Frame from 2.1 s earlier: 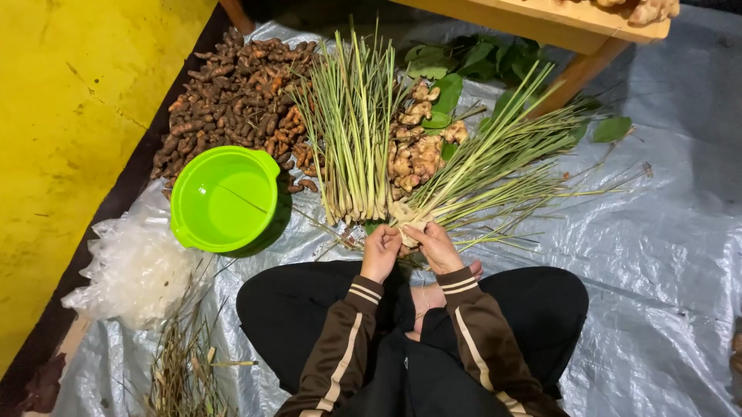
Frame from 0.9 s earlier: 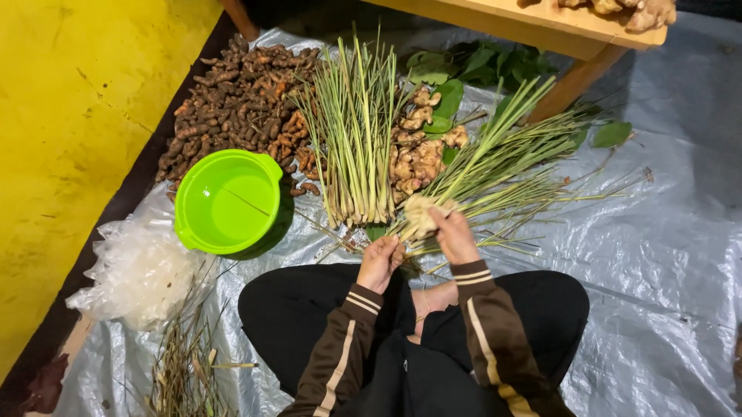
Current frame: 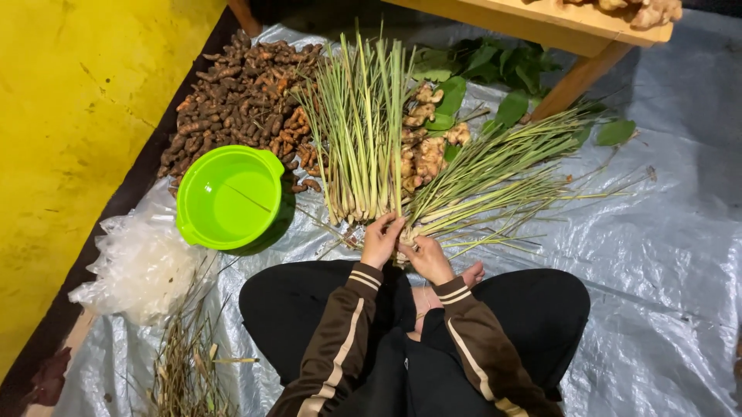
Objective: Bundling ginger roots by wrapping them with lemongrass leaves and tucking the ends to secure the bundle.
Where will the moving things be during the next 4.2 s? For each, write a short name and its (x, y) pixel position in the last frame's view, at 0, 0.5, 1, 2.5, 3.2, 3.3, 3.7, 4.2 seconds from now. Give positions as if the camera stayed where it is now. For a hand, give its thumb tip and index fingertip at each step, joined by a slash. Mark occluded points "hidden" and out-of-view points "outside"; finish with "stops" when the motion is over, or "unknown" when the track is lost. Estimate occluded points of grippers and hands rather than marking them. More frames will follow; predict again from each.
beige cloth: (408, 240) (415, 235) (416, 233) (468, 225) (449, 224) (445, 224) (433, 226) (421, 237)
lemongrass stalk: (397, 145) (352, 148) (374, 144) hidden hidden hidden hidden hidden
left hand: (403, 220)/(399, 214) (395, 215)/(396, 208) (403, 223)/(401, 215) (400, 238)/(398, 232) (394, 237)/(394, 229) (397, 240)/(394, 233) (408, 235)/(414, 241) (406, 245)/(411, 243)
right hand: (396, 246)/(410, 254) (415, 231)/(416, 232) (411, 230)/(410, 225) (482, 217)/(475, 213) (465, 219)/(453, 221) (453, 228)/(452, 228) (458, 221)/(441, 220) (415, 234)/(416, 227)

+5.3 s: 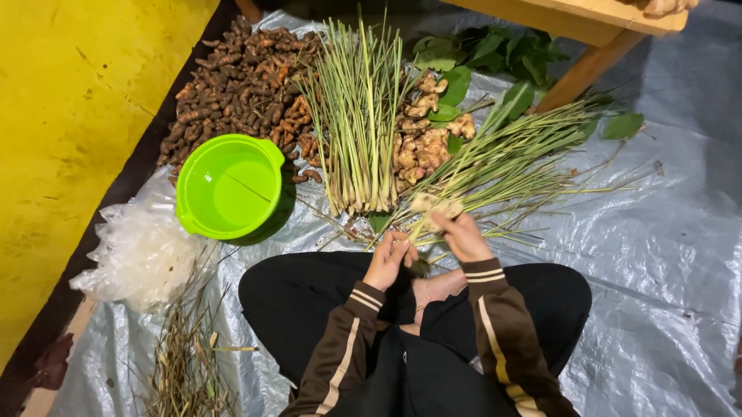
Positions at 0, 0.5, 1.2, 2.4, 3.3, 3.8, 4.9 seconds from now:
beige cloth: (436, 208) (432, 219) (420, 228) (407, 231) (412, 231) (415, 238) (424, 237)
lemongrass stalk: (470, 166) (464, 172) (454, 157) (309, 199) (313, 198) (332, 173) (355, 130)
left hand: (404, 241)/(409, 237) (407, 235)/(409, 241) (411, 243)/(406, 238) (396, 222)/(393, 221) (403, 227)/(398, 221) (405, 227)/(407, 217) (390, 199)/(375, 195)
right hand: (436, 215)/(435, 206) (427, 214)/(430, 206) (412, 232)/(414, 231) (402, 239)/(404, 240) (412, 238)/(420, 222) (418, 239)/(418, 230) (427, 237)/(430, 221)

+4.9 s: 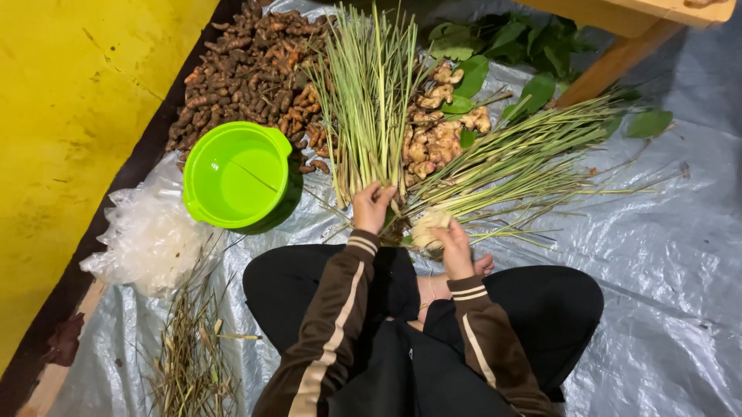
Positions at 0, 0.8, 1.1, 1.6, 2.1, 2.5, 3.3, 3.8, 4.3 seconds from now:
beige cloth: (430, 227) (470, 215) (466, 218) (444, 221) (474, 202) (434, 226) (439, 212) (424, 214) (421, 224)
lemongrass stalk: hidden hidden hidden (498, 181) (503, 186) (493, 169) (461, 136) (470, 138) (478, 149)
left hand: (396, 186)/(381, 182) (392, 200)/(386, 202) (392, 234)/(383, 228) (425, 219)/(428, 219) (421, 233)/(427, 227) (425, 227)/(429, 223) (414, 220)/(410, 215) (420, 225)/(415, 222) (419, 229)/(420, 226)
right hand: (432, 227)/(436, 210) (474, 215)/(482, 200) (475, 220)/(478, 204) (451, 221)/(451, 210) (481, 193)/(479, 189) (437, 216)/(436, 213) (444, 212)/(445, 204) (443, 220)/(441, 213) (428, 225)/(424, 216)

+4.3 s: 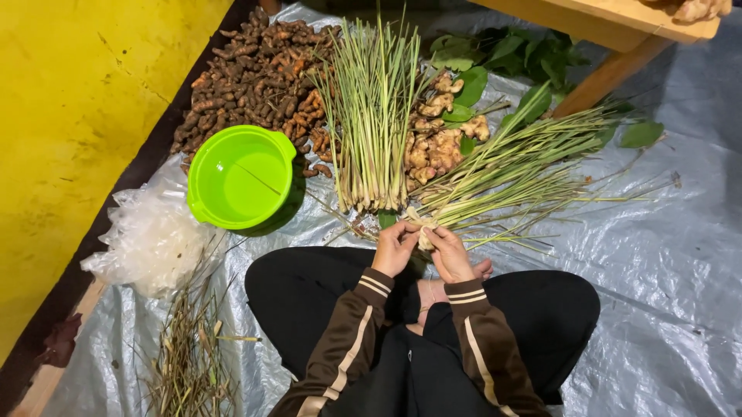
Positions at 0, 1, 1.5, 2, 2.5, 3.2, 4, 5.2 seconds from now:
beige cloth: (422, 229) (451, 205) (423, 228) (415, 243) (418, 238) (475, 219) (477, 231) (449, 231)
lemongrass stalk: (478, 156) (500, 157) (465, 163) (400, 151) (403, 131) (378, 101) hidden hidden
left hand: (420, 235)/(421, 231) (417, 231)/(415, 230) (415, 232)/(417, 226) (414, 224)/(409, 216) (409, 213)/(406, 207) (382, 170)/(376, 162) (423, 213)/(423, 209) (438, 230)/(440, 216)
right hand: (428, 231)/(425, 222) (459, 198)/(456, 200) (420, 225)/(423, 220) (411, 240)/(414, 234) (421, 230)/(421, 236) (501, 206)/(495, 208) (503, 216)/(496, 221) (450, 215)/(449, 217)

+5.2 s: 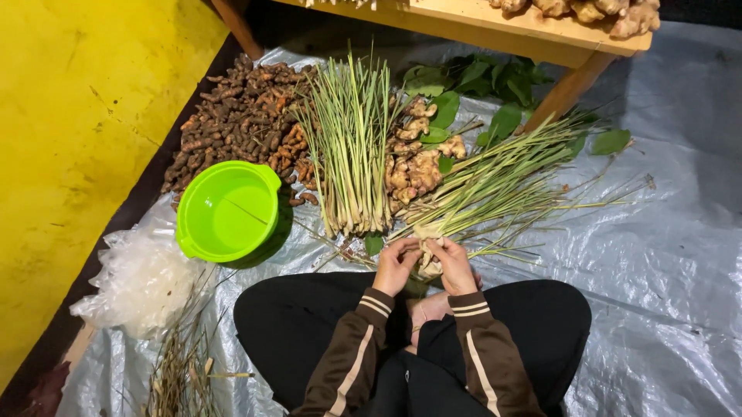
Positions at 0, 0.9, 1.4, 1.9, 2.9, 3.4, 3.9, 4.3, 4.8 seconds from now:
beige cloth: (429, 255) (456, 221) (422, 259) (416, 271) (408, 287) (411, 266) (418, 251) (411, 232) (423, 229)
lemongrass stalk: (483, 182) (496, 186) (479, 184) (461, 169) (401, 157) (403, 130) (458, 161) (461, 160) (484, 179)
left hand: (419, 254)/(420, 240) (417, 260)/(419, 256) (411, 257)/(408, 255) (414, 266)/(405, 254) (399, 262)/(401, 252) (391, 246)/(392, 238) (407, 244)/(409, 246) (400, 244)/(404, 238) (403, 249)/(406, 246)
right hand: (429, 239)/(428, 241) (469, 203)/(464, 213) (422, 238)/(425, 247) (421, 254)/(416, 252) (405, 272)/(401, 271) (434, 246)/(421, 248) (411, 231)/(414, 243) (409, 234)/(411, 225) (425, 215)/(430, 233)

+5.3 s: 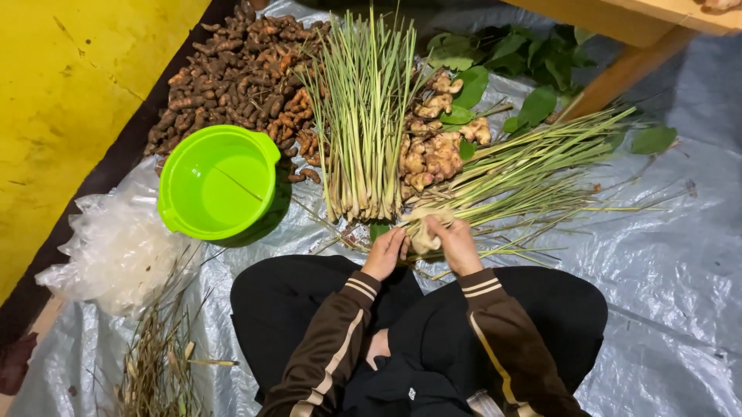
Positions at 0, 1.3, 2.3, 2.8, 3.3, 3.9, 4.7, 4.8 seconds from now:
beige cloth: (424, 231) (448, 216) (480, 212) (434, 227) (426, 234) (430, 224) (421, 233) (421, 233)
lemongrass stalk: (516, 173) (375, 93) hidden hidden hidden hidden hidden hidden
lemongrass stalk: hidden hidden (511, 197) (493, 168) (487, 155) (500, 160) (494, 164) (483, 158)
left hand: (402, 229)/(409, 247) (376, 178)/(371, 177) (430, 242)/(427, 239) (395, 218)/(392, 211) (411, 235)/(410, 223) (404, 229)/(404, 230) (390, 210)/(404, 224) (389, 214)/(394, 213)
right hand: (425, 217)/(431, 236) (463, 204)/(458, 211) (506, 199)/(501, 195) (453, 201)/(437, 203) (429, 217)/(425, 216) (437, 210)/(432, 210) (419, 225)/(421, 223) (419, 223)/(420, 219)

